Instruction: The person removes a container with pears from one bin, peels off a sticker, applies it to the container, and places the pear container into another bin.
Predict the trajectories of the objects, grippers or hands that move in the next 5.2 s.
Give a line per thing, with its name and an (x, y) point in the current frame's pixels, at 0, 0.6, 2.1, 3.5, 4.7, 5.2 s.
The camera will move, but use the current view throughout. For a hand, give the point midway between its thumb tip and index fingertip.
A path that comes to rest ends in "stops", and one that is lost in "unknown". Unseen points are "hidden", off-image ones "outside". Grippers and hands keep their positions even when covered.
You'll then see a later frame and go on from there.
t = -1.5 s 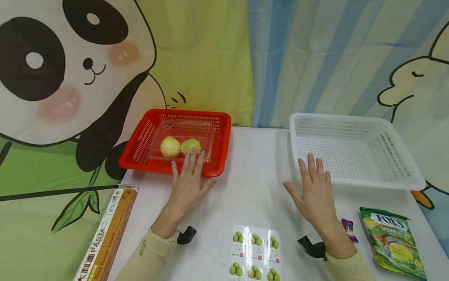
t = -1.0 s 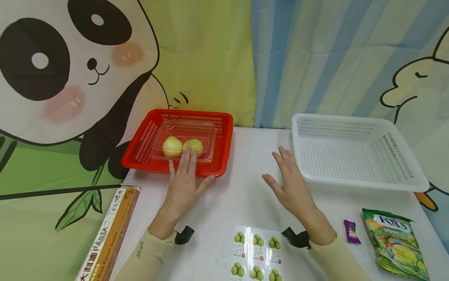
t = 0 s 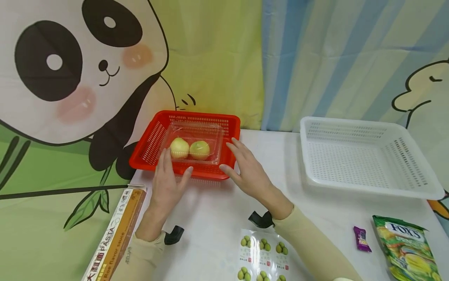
clear plastic container with two pears: (192, 143) (192, 143) (192, 143) (191, 143) (196, 134) (217, 134)
left hand: (179, 160) (162, 151) (159, 139) (166, 141) (166, 126) (185, 127)
right hand: (222, 155) (212, 145) (211, 137) (213, 139) (219, 129) (246, 127)

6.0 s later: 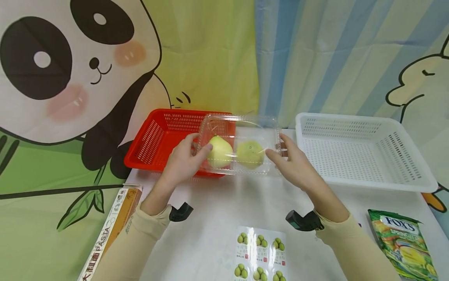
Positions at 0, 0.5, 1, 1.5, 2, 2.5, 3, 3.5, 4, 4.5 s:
clear plastic container with two pears: (239, 145) (253, 161) (262, 176) (266, 189) (267, 196) stops
left hand: (204, 140) (218, 154) (228, 170) (233, 182) (235, 191) (233, 192) (233, 191) (233, 191) (225, 189) (215, 208)
right hand: (272, 140) (289, 159) (299, 175) (301, 189) (302, 196) (299, 199) (296, 196) (296, 195) (300, 197) (277, 218)

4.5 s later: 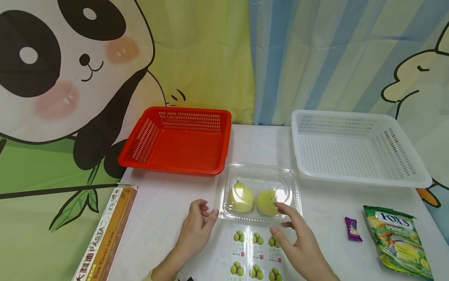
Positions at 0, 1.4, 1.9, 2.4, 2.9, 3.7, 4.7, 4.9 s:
sheet of pear stickers: (256, 258) (256, 258) (243, 262) (242, 262) (242, 265) (246, 268) (246, 267) (243, 263)
single pear sticker: (239, 242) (239, 242) (240, 238) (239, 240) (238, 241) (241, 252) (246, 241) (247, 236)
left hand: (211, 207) (238, 237) (239, 239) (240, 241) (240, 243) (245, 251) (247, 235) (247, 227)
right hand: (272, 216) (240, 240) (239, 236) (239, 233) (239, 236) (242, 241) (248, 224) (250, 218)

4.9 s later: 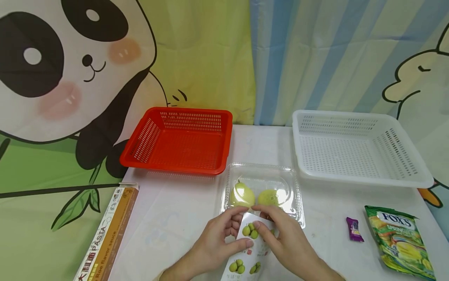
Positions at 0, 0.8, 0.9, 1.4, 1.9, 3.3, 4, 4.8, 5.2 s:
sheet of pear stickers: (248, 256) (245, 250) (244, 249) (241, 248) (238, 248) (233, 253) stops
left hand: (249, 226) (241, 212) (241, 212) (240, 212) (240, 212) (242, 221) stops

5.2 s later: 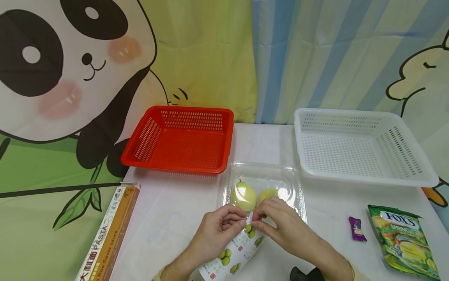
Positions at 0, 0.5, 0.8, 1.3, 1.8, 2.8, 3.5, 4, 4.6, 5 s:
sheet of pear stickers: (234, 254) (233, 256) (232, 255) (233, 252) (234, 251) (235, 248) (247, 252) (253, 255) (247, 252) (247, 249)

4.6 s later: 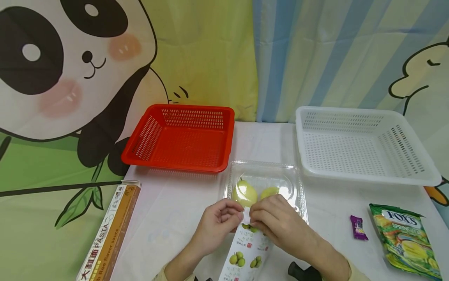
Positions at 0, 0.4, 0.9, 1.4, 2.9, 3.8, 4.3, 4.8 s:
left hand: (242, 215) (241, 213) (239, 211) (236, 208) (238, 210) (242, 215) (244, 219) (246, 227)
right hand: (249, 223) (250, 225) (251, 228) (253, 233) (255, 229) (259, 223) stops

